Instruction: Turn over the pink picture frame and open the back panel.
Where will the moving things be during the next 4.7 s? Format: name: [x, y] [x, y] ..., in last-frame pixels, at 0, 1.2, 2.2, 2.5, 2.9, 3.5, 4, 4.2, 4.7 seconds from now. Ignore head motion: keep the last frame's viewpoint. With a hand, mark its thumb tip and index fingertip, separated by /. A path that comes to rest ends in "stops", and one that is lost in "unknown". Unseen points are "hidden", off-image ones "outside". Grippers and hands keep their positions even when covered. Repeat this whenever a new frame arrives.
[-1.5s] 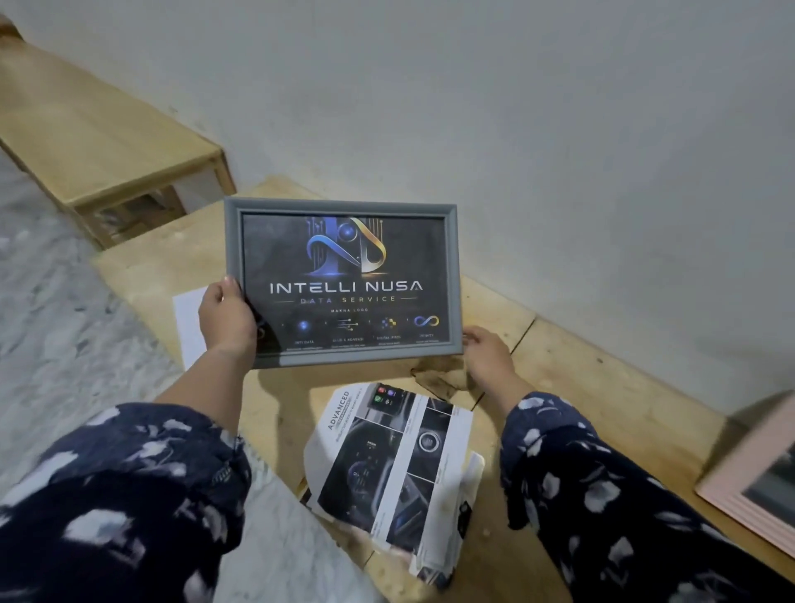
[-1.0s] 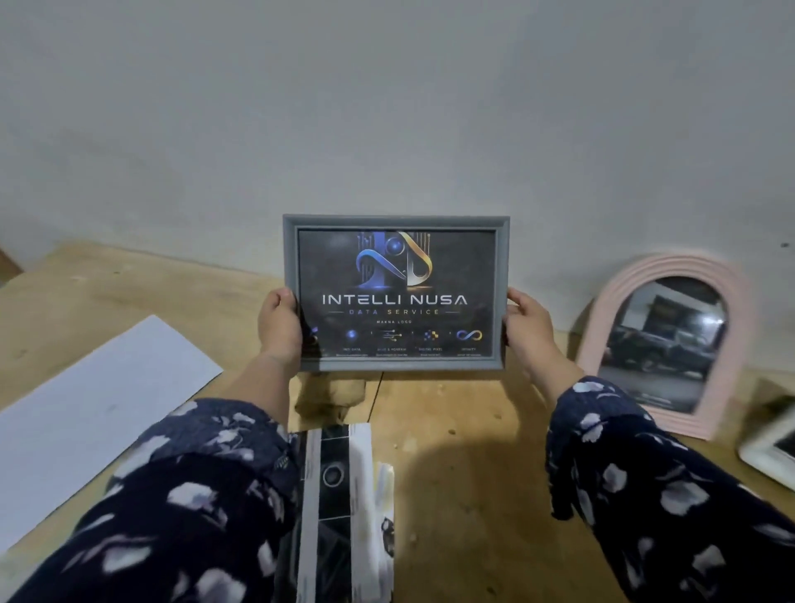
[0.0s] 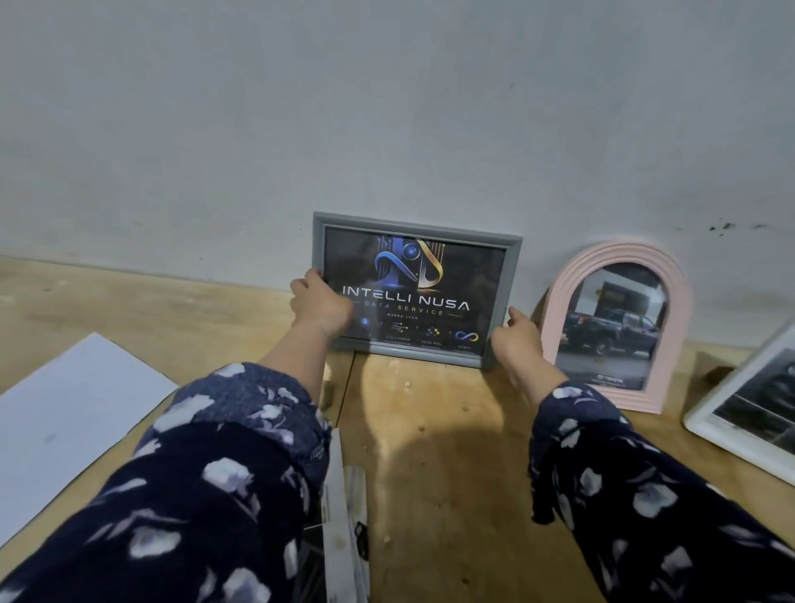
pink arched picture frame: [614, 326] [617, 326] [588, 484] [578, 554] [557, 560] [546, 545] [549, 543] [549, 543] [545, 538]
brown arched back panel: hidden hidden hidden [596, 566] [571, 573] [561, 554] [563, 552] [563, 552] [560, 545]
left hand: [336, 302]/[316, 272] [572, 312]/[527, 300] [498, 426]/[481, 437] [492, 525]/[474, 503] [488, 571]/[461, 525] [475, 547]/[448, 516] [483, 531]/[444, 497] [489, 536]/[447, 503] [502, 509]/[438, 496]
right hand: [503, 337]/[514, 305] [685, 362]/[694, 329] [631, 508]/[588, 470] outside/[573, 577] outside/[580, 561] outside/[634, 573] outside/[642, 576] outside/[640, 573] outside/[629, 542]

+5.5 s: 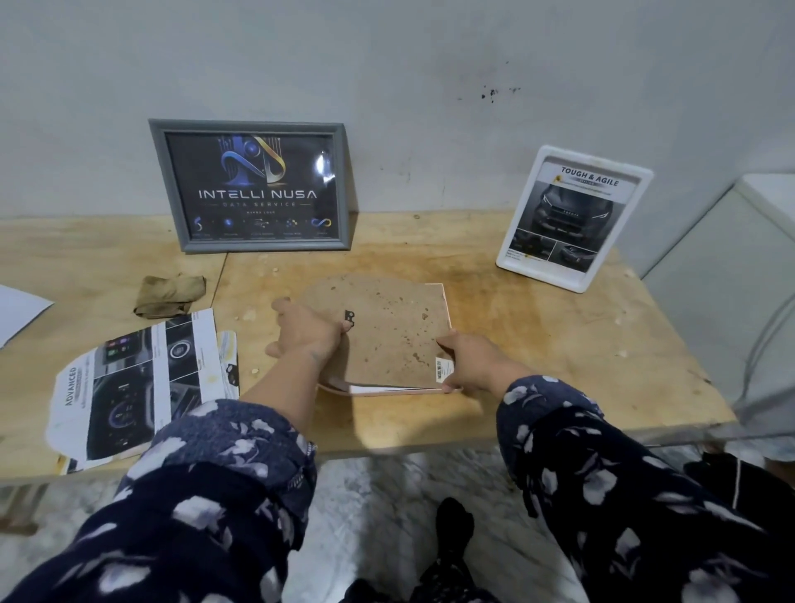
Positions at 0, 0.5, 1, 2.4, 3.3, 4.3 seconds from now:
brown arched back panel: [376, 331] [416, 295] [561, 350] [574, 353] stops
dark pickup truck picture with white back: hidden [410, 354] [410, 354] [383, 337] [362, 292] [2, 375]
left hand: [347, 321]/[285, 302] [395, 282]/[352, 256] [544, 364]/[480, 322] [352, 350]/[312, 329] [297, 317]/[273, 292] outside
right hand: [446, 388]/[440, 351] [474, 334]/[481, 286] [621, 384]/[620, 347] [429, 345]/[447, 325] [429, 299]/[421, 280] outside

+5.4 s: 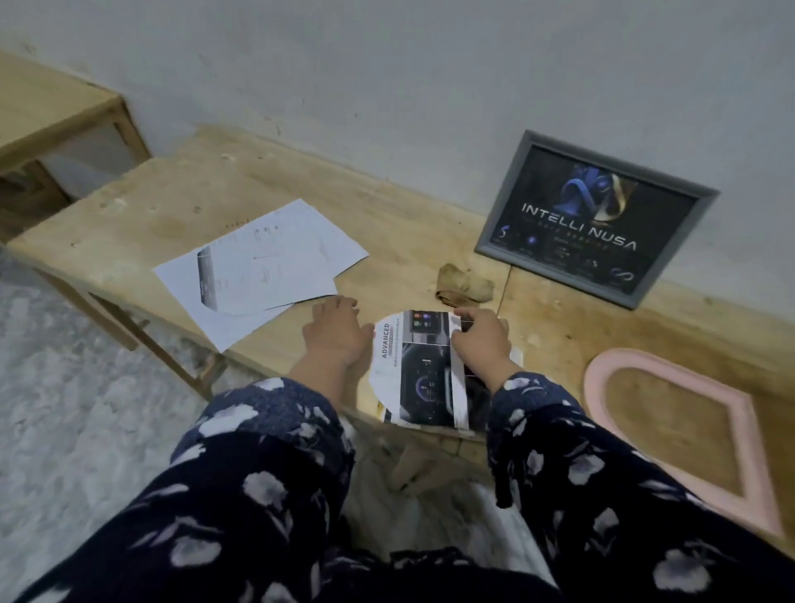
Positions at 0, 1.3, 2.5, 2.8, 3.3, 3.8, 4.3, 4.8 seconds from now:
brown arched back panel: outside outside outside outside outside outside [747, 439] [672, 424]
car brochure cutout with ADVANCED text and white truck: [437, 370] [548, 371] [735, 450] [752, 454] [791, 480] [791, 480] [791, 480] hidden
left hand: [370, 318]/[353, 297] [484, 345]/[490, 318] [652, 432]/[622, 400] [720, 442]/[702, 405] outside outside [753, 422]/[699, 379] [682, 428]/[629, 380]
right hand: [459, 332]/[452, 311] [609, 399]/[621, 376] [753, 473]/[752, 448] outside outside outside outside [770, 481]/[777, 464]

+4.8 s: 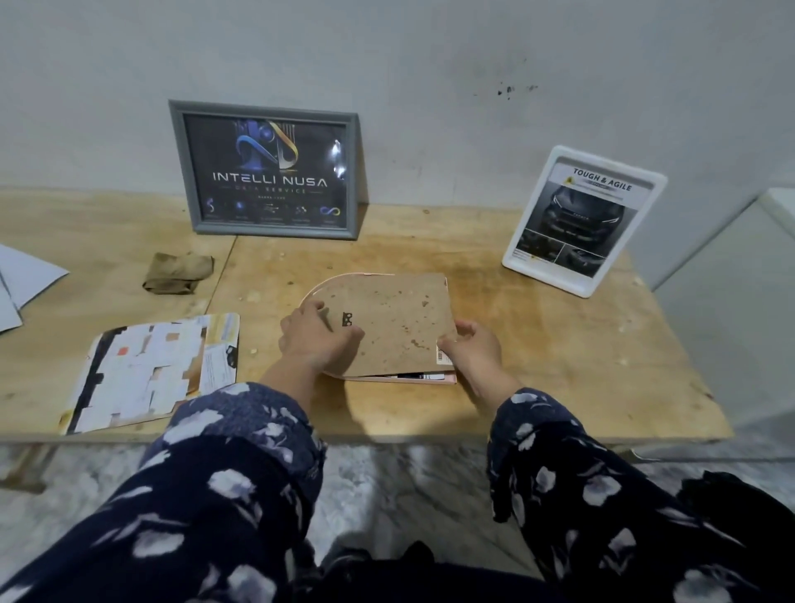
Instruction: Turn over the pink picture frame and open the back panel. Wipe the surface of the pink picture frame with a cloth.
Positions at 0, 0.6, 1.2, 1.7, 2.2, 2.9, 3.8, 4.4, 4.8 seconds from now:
pink arched picture frame: [376, 329] [375, 329] [375, 328] [376, 329] [378, 333] [375, 326] [350, 244] [376, 320] [372, 329]
car brochure cutout with ADVANCED text and white truck: hidden hidden hidden hidden hidden hidden [344, 242] [375, 318] [372, 326]
left hand: [359, 324]/[321, 301] [366, 353]/[323, 311] [364, 357]/[328, 300] [367, 362]/[361, 291] [364, 358]/[359, 287] [344, 334]/[334, 309] [279, 235]/[300, 252] [322, 283]/[325, 299] [324, 301]/[318, 315]
right hand: [439, 339]/[453, 324] [440, 361]/[448, 336] [433, 371]/[433, 324] [429, 363]/[425, 311] [432, 353]/[423, 283] [382, 361]/[378, 356] [401, 206]/[397, 215] [439, 332]/[431, 321] [424, 333]/[431, 315]

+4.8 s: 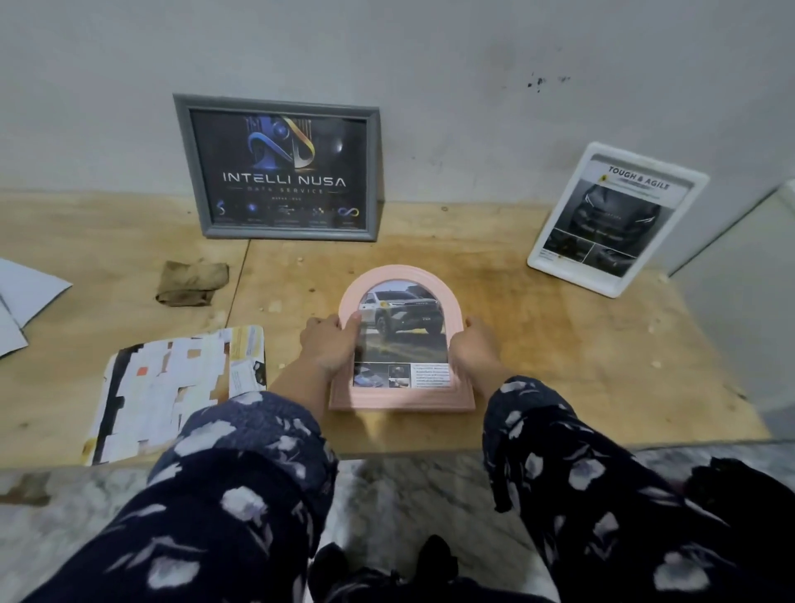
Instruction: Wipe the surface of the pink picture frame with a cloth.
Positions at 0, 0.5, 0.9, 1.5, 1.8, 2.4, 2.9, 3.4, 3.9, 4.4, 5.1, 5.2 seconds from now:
small brown cloth: [191, 282] [191, 282] [191, 282] [183, 296] [209, 292] [345, 256] [338, 332] [336, 382] [391, 264] [368, 285] [420, 279] [426, 283]
left hand: [353, 310]/[343, 323] [216, 331]/[199, 322] [167, 330]/[150, 327] [163, 333]/[143, 314] [177, 323]/[145, 319] [360, 403]/[323, 328] [363, 405]/[314, 325] [352, 385]/[328, 322] [383, 403]/[343, 330] [387, 392]/[342, 326] stops
right hand: [457, 341]/[461, 320] [327, 317]/[319, 293] [226, 303]/[198, 287] [170, 288]/[170, 286] [210, 281]/[208, 273] [348, 262]/[341, 239] [348, 342]/[326, 320] [344, 384]/[325, 371] [400, 274]/[377, 252] [390, 292]/[362, 281] [442, 272]/[412, 264] [445, 281]/[417, 272]

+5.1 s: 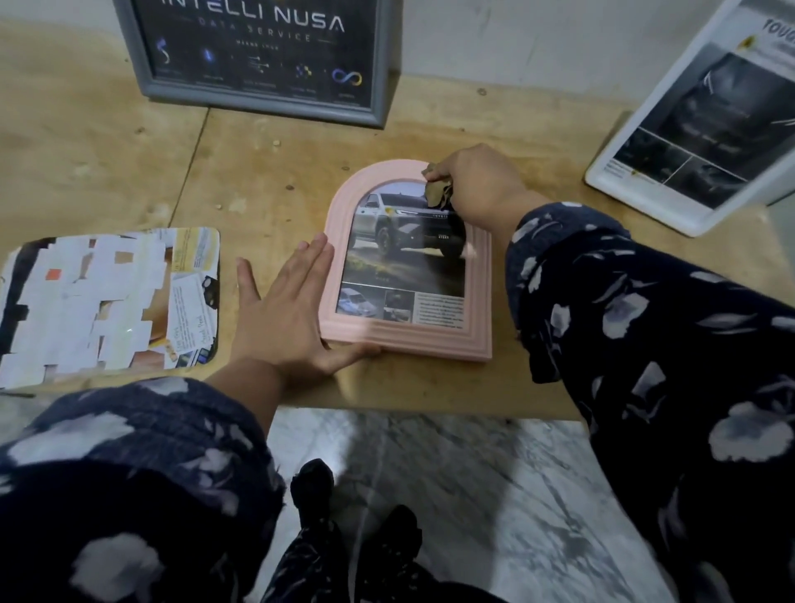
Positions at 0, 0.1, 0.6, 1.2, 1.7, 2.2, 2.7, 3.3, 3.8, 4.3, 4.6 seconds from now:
car brochure cutout with ADVANCED text and white truck: [405, 255] [405, 252] [410, 255] [406, 259] [400, 264] [403, 267] [394, 263] stops
small brown cloth: [439, 189] [446, 196] [471, 239] [468, 331] [473, 337] [362, 350] [394, 287] [374, 186] [386, 203] [383, 215] [387, 211]
left hand: [378, 338]/[327, 242] [377, 340]/[326, 242] [379, 340]/[329, 240] [380, 347]/[330, 242] [370, 367]/[322, 246] [367, 384]/[316, 245] [362, 365]/[319, 250] [369, 344]/[325, 250] stops
right hand: [471, 180]/[430, 167] [473, 194]/[436, 178] [492, 252]/[464, 219] [487, 345]/[462, 305] [476, 354]/[486, 306] [369, 365]/[375, 315] [397, 295]/[384, 267] [407, 199]/[383, 185] [408, 209]/[402, 186] [373, 196]/[371, 214] [404, 211]/[388, 185]

